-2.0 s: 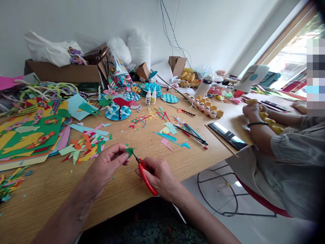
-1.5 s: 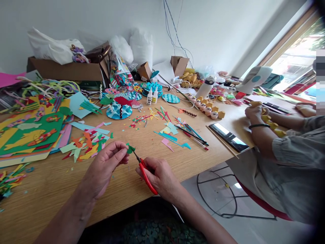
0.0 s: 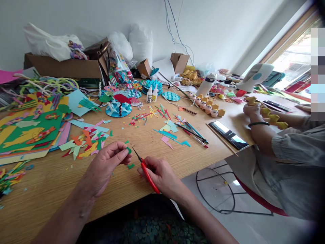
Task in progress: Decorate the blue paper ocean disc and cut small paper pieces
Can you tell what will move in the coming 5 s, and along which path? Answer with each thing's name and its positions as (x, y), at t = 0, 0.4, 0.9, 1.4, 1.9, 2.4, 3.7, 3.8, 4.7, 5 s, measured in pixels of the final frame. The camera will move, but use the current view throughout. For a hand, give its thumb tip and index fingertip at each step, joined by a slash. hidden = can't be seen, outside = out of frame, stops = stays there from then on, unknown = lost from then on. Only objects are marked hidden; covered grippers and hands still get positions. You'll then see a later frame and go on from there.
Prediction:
red-handled scissors: (145, 169) (143, 150) (146, 147) (141, 165) (142, 166) (142, 166) (142, 168) (142, 168) (143, 151) (145, 149)
small green paper piece: (129, 150) (136, 158) (133, 151) (129, 148) (130, 150) (128, 150) (128, 151) (128, 151) (131, 156) (131, 154)
left hand: (132, 151)/(129, 153) (140, 159)/(137, 164) (135, 151)/(134, 155) (129, 147)/(128, 150) (130, 150)/(129, 152) (128, 147)/(127, 149) (129, 151)/(129, 153) (129, 150)/(128, 152) (133, 155)/(130, 161) (130, 151)/(132, 157)
right hand: (137, 168)/(146, 175) (137, 154)/(141, 152) (134, 149)/(140, 149) (132, 165)/(144, 168) (133, 167)/(146, 171) (133, 166)/(146, 172) (133, 168)/(148, 174) (132, 169)/(148, 174) (130, 158)/(137, 155) (130, 156)/(138, 150)

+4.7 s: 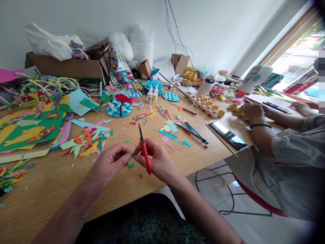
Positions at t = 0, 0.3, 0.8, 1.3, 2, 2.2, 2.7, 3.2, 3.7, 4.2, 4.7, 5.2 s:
red-handled scissors: (144, 150) (146, 148) (144, 149) (140, 161) (137, 165) (138, 165) (138, 166) (138, 167) stops
small green paper piece: (132, 155) (132, 153) (133, 154) (125, 146) (126, 147) (126, 148) (125, 148) (124, 148) (124, 147) (123, 147) (122, 147) (124, 149)
left hand: (134, 154)/(131, 160) (131, 150)/(133, 156) (134, 154)/(133, 159) (126, 146)/(126, 149) (127, 146)/(129, 150) (128, 146)/(129, 150) (126, 147)/(128, 150) (124, 145)/(125, 148) (125, 148)/(126, 150) (124, 147)/(125, 148) (123, 148)/(124, 149) (125, 150)/(125, 151)
right hand: (132, 158)/(138, 154) (131, 155)/(139, 149) (131, 155)/(138, 150) (132, 160)/(141, 164) (128, 165)/(140, 169) (128, 165)/(140, 169) (129, 167)/(142, 172) (129, 167)/(142, 174) (129, 167)/(143, 174) (129, 168)/(143, 174) (130, 169)/(143, 175) (131, 169)/(144, 175)

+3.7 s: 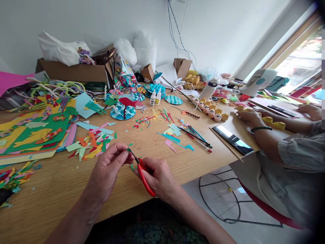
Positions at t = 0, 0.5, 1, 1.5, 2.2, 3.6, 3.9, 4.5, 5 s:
red-handled scissors: (142, 171) (142, 172) (143, 172) (143, 173) (147, 168) (152, 168) (153, 171) (148, 170) (144, 171)
small green paper piece: (129, 150) (128, 150) (127, 151) (129, 152) (121, 145) hidden hidden hidden hidden
green paper scrap: hidden hidden hidden hidden (122, 150) (122, 150) (123, 154) (130, 147) (133, 150)
left hand: (130, 152)/(131, 154) (129, 150)/(129, 152) (128, 151)/(129, 153) (130, 153)/(130, 154) (124, 146)/(121, 147) (118, 151)/(119, 151) (117, 152)/(118, 154) (129, 147)/(126, 148) (135, 153)/(130, 152)
right hand: (133, 171)/(147, 177) (133, 172)/(147, 178) (135, 172)/(147, 179) (136, 172)/(148, 179) (144, 166)/(151, 171) (150, 166)/(155, 168) (152, 171)/(158, 173) (142, 167)/(149, 175) (136, 169)/(146, 175)

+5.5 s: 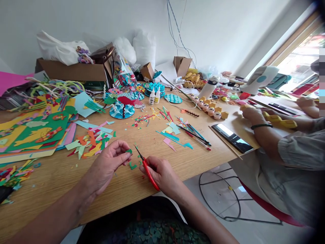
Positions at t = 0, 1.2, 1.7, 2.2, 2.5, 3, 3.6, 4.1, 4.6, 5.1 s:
red-handled scissors: (146, 168) (139, 167) (138, 166) (139, 168) (139, 168) (139, 169) (140, 170) stops
green paper scrap: (130, 151) (123, 145) (128, 146) (128, 148) (126, 149) (125, 148) (127, 152) (126, 152) (128, 153) (128, 152)
left hand: (133, 154)/(130, 151) (126, 147)/(125, 148) (131, 149)/(130, 150) (130, 149)/(128, 149) (128, 148)/(126, 148) (129, 150)/(129, 152) stops
right hand: (139, 166)/(147, 174) (131, 165)/(139, 169) (130, 165)/(138, 169) (131, 166)/(144, 172) (131, 167)/(144, 173) (130, 169)/(143, 174) (131, 169)/(144, 175) (132, 170)/(145, 176) (130, 170)/(138, 175) (131, 170)/(143, 177)

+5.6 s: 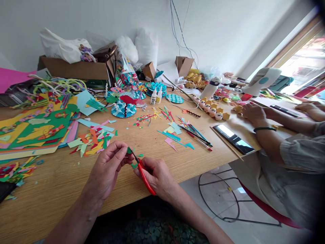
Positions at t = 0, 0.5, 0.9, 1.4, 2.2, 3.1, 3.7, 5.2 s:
red-handled scissors: (142, 171) (142, 171) (142, 171) (143, 171) (144, 157) (139, 167) (138, 168) (141, 173)
green paper scrap: (129, 150) (129, 150) (129, 151) (130, 153) (132, 159) (123, 150) (126, 151) (121, 155)
left hand: (130, 149)/(129, 150) (131, 151)/(130, 152) (132, 152)/(130, 153) (132, 153)/(130, 153) (132, 156)/(130, 161) (126, 151)/(125, 153) (129, 152)/(129, 154) (123, 155)/(122, 157)
right hand: (133, 170)/(145, 177) (132, 170)/(143, 177) (132, 170)/(143, 176) (134, 170)/(146, 176) (132, 164)/(140, 161) (131, 166)/(141, 170) (130, 168)/(142, 172) (132, 173)/(145, 179)

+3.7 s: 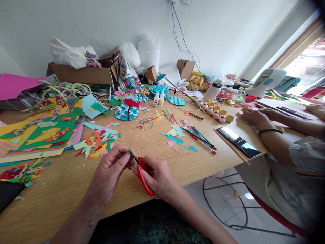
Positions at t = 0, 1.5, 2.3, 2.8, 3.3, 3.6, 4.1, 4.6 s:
red-handled scissors: (142, 170) (144, 175) (154, 164) stops
green paper scrap: (130, 153) (125, 157) (134, 132) (139, 124) hidden hidden hidden hidden
left hand: (133, 154)/(133, 156) (127, 157)/(126, 159) (135, 133)/(132, 134) (138, 125)/(136, 126) (128, 130)/(130, 130) (136, 123)/(138, 124) (131, 129)/(140, 125) (136, 132)/(144, 131)
right hand: (133, 170)/(146, 175) (135, 175)/(148, 181) (150, 162)/(158, 167) stops

